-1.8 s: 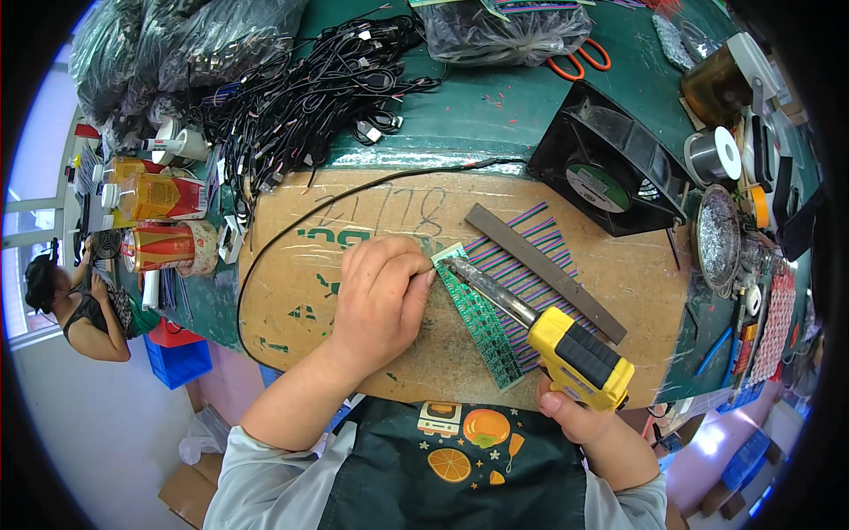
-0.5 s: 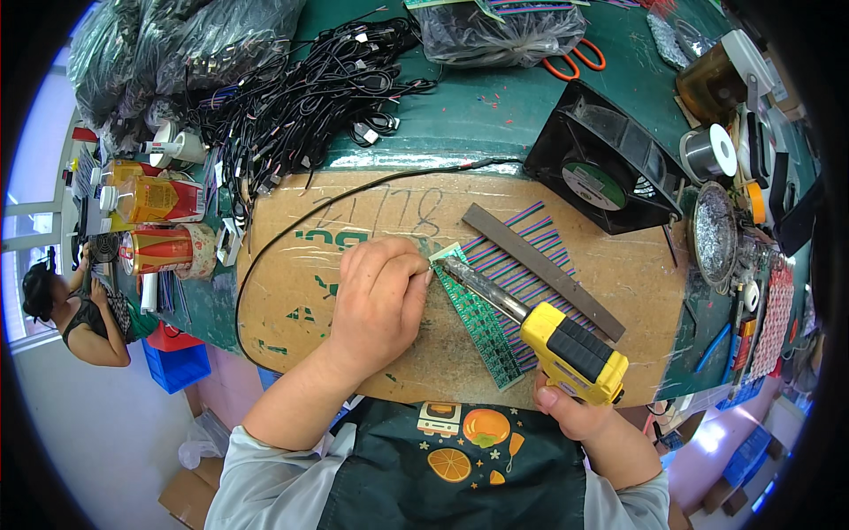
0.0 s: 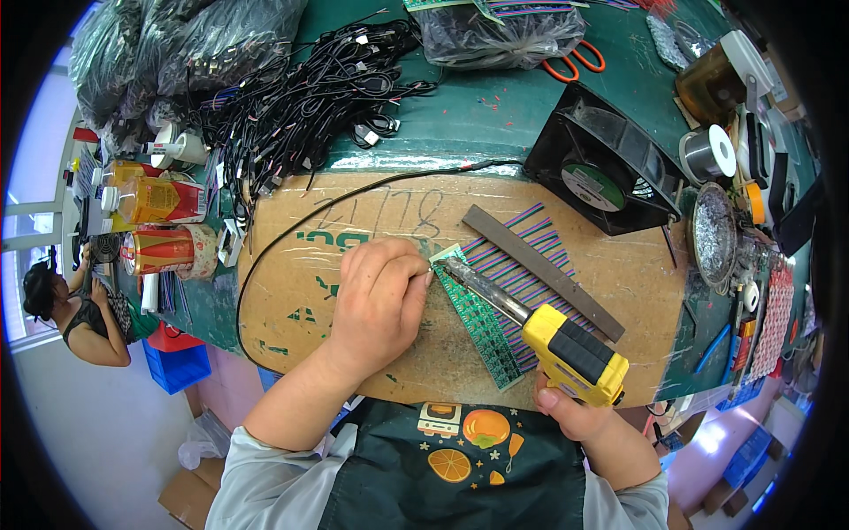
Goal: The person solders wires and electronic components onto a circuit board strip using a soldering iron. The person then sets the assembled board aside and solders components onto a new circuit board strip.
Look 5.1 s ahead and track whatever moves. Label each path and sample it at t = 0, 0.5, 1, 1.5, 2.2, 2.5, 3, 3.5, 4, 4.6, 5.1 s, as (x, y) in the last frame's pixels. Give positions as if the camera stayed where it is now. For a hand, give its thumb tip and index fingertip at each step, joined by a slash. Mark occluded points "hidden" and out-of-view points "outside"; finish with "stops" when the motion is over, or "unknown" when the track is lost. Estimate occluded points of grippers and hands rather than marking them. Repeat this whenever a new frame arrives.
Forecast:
yellow and black soldering gun: (558, 342) (556, 341) (558, 341) (559, 343) (559, 343) (577, 347) (584, 343) (584, 345) (548, 347) (561, 332) (555, 353)
right hand: (532, 398)/(536, 353) (532, 398)/(534, 365) (535, 398)/(535, 364) (535, 398)/(535, 362) (535, 400)/(536, 366) (541, 409)/(547, 356) (549, 404)/(553, 349) (544, 405)/(550, 349) (507, 399)/(516, 367) (516, 393)/(521, 381) (525, 411)/(531, 389)

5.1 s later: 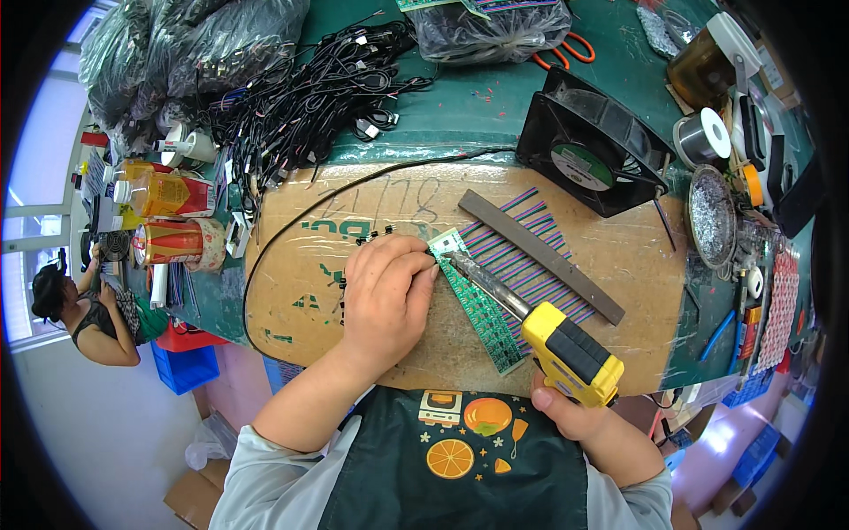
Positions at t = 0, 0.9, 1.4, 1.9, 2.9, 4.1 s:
yellow and black soldering gun: (556, 339) (552, 336) (554, 338) (555, 339) (563, 339) (575, 334)
left hand: (429, 270)/(426, 263) (428, 268)/(426, 263) (428, 270)/(427, 263) (428, 270)/(427, 263) (428, 271)/(427, 263) (390, 264)/(384, 258)
right hand: (527, 398)/(533, 375) (530, 390)/(531, 360) (530, 391)/(532, 362) (530, 392)/(533, 362) (533, 397)/(540, 349) (539, 398)/(543, 348)

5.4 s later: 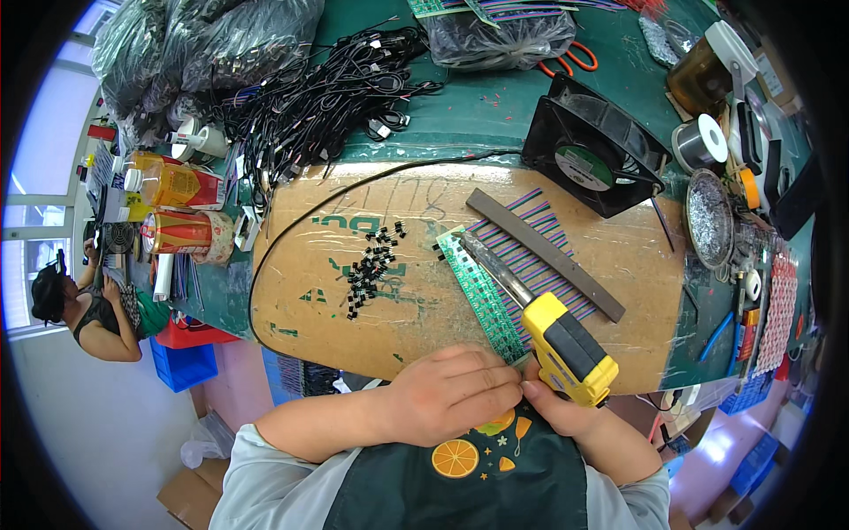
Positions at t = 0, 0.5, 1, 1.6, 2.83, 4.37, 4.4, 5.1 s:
yellow and black soldering gun: (554, 331) (560, 327) (569, 339) (562, 346) (561, 347) (570, 345) (574, 345) (744, 344)
left hand: (496, 400)/(515, 388) (507, 384)/(515, 372) (444, 281)/(442, 271) (440, 275)/(441, 266) (441, 274)/(441, 266) (444, 273)/(444, 266) (445, 273)/(445, 265) (382, 265)/(376, 259)
right hand: (517, 387)/(527, 367) (520, 382)/(525, 362) (532, 391)/(539, 377) (532, 401)/(540, 374) (533, 399)/(539, 372) (539, 399)/(546, 355) (541, 399)/(548, 355) (711, 356)/(723, 333)

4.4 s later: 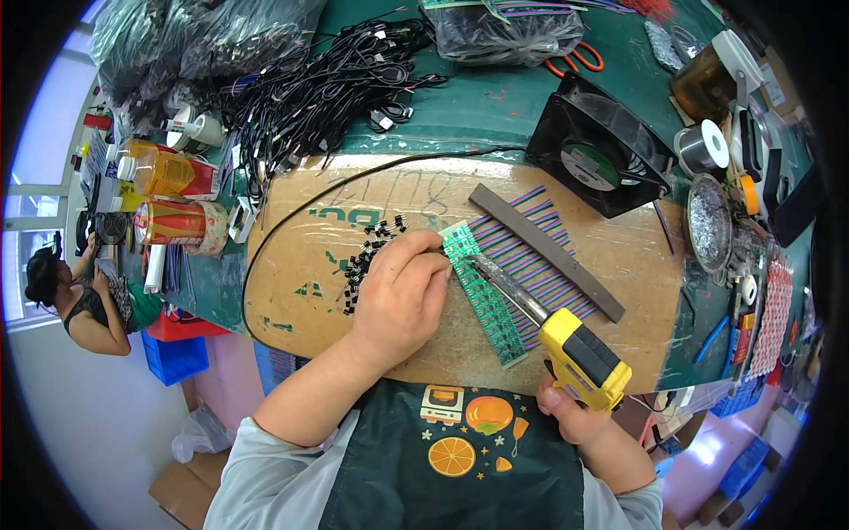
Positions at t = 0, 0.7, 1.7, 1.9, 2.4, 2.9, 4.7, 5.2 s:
yellow and black soldering gun: (570, 344) (738, 347) (593, 377) (570, 366) (555, 340) (559, 332) hidden (554, 355)
left hand: (442, 269)/(442, 261) (378, 259)/(373, 253) (391, 275)/(391, 265) (450, 346)/(445, 337) (503, 399)/(504, 384) (494, 386)/(500, 375) unknown
right hand: (536, 398)/(544, 353) (705, 358)/(718, 335) (539, 412)/(550, 410) (513, 408)/(524, 399) (503, 395)/(509, 371) (515, 389)/(517, 383) unknown

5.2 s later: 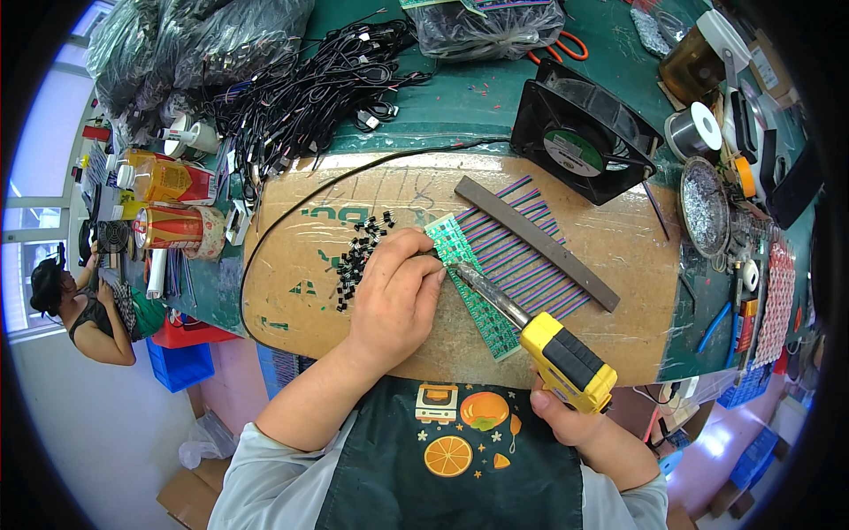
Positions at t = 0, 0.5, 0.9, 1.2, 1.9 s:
yellow and black soldering gun: (552, 347) (553, 349) (577, 353) (588, 350) (583, 349)
right hand: (527, 400)/(534, 379) (527, 399)/(535, 378) (535, 404)/(542, 370) (542, 404)/(551, 352) (538, 403)/(546, 352)

